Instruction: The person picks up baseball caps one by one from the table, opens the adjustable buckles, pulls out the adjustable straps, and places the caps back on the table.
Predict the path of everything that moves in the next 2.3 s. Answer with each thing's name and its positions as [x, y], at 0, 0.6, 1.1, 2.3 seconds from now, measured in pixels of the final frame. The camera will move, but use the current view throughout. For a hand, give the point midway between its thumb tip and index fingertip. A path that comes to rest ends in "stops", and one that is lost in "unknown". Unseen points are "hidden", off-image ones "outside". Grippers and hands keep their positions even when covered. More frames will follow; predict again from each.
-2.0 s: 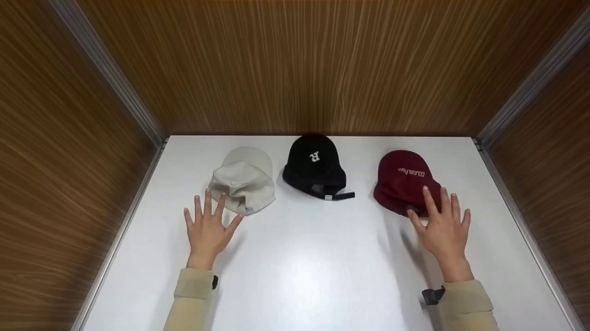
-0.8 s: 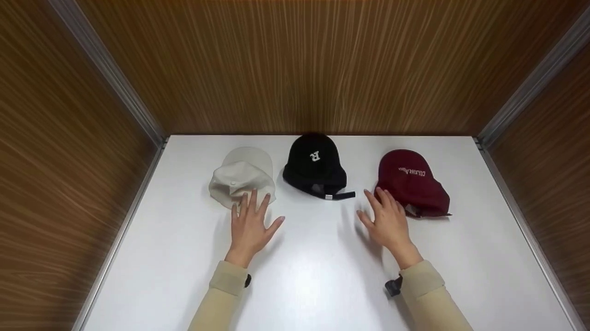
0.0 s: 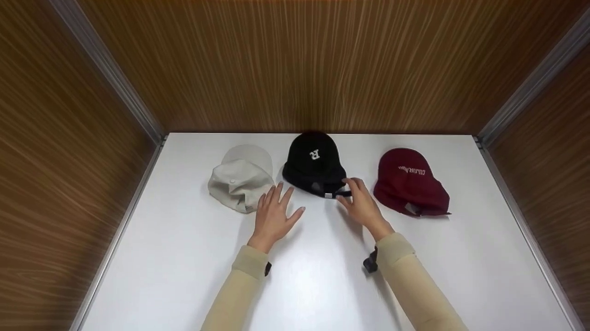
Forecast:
black cap with white R: [314, 165] [314, 164] [315, 172] [323, 195]
left hand: [302, 196] [310, 194] [317, 202] [306, 189]

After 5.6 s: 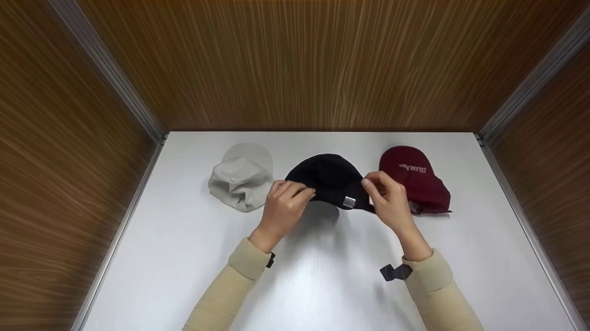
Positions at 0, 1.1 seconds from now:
left hand: [319, 189] [315, 166]
right hand: [370, 179] [361, 196]

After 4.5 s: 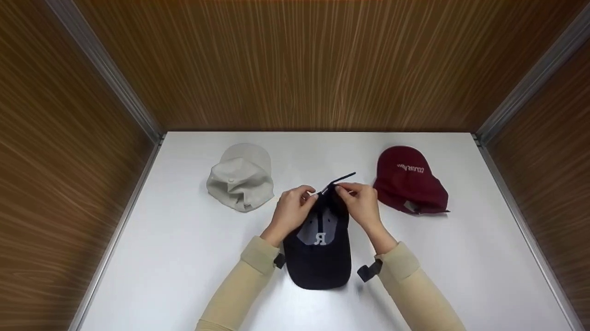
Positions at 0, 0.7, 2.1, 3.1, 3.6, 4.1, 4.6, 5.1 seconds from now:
left hand: [321, 191] [331, 187] [309, 184] [317, 188] [319, 199] [314, 200] [307, 199] [297, 191]
right hand: [341, 184] [334, 188] [332, 198] [328, 194] [330, 195] [332, 196] [338, 192] [344, 189]

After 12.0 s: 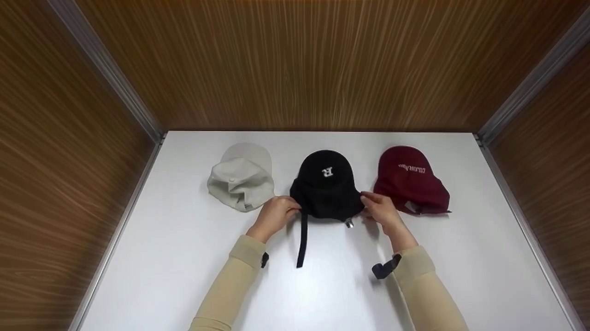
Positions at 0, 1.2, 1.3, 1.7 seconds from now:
left hand: [305, 207] [318, 196] [318, 194] unknown
right hand: [366, 193] [345, 189] [345, 187] unknown

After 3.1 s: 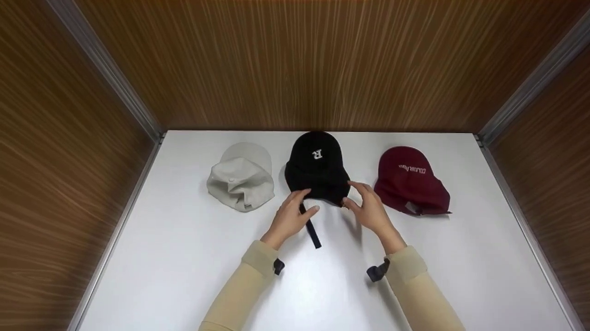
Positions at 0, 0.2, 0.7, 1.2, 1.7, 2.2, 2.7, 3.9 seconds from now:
burgundy cap with white lettering: [411, 182] [411, 182] [411, 182] [411, 182] [410, 181] [404, 190] [388, 206] [382, 223]
left hand: [319, 195] [326, 200] [340, 206] [352, 214] [361, 217] [371, 216] [371, 213] [359, 205]
right hand: [351, 188] [360, 193] [393, 198] [423, 195] [426, 195] [419, 198] [407, 208] [406, 208]

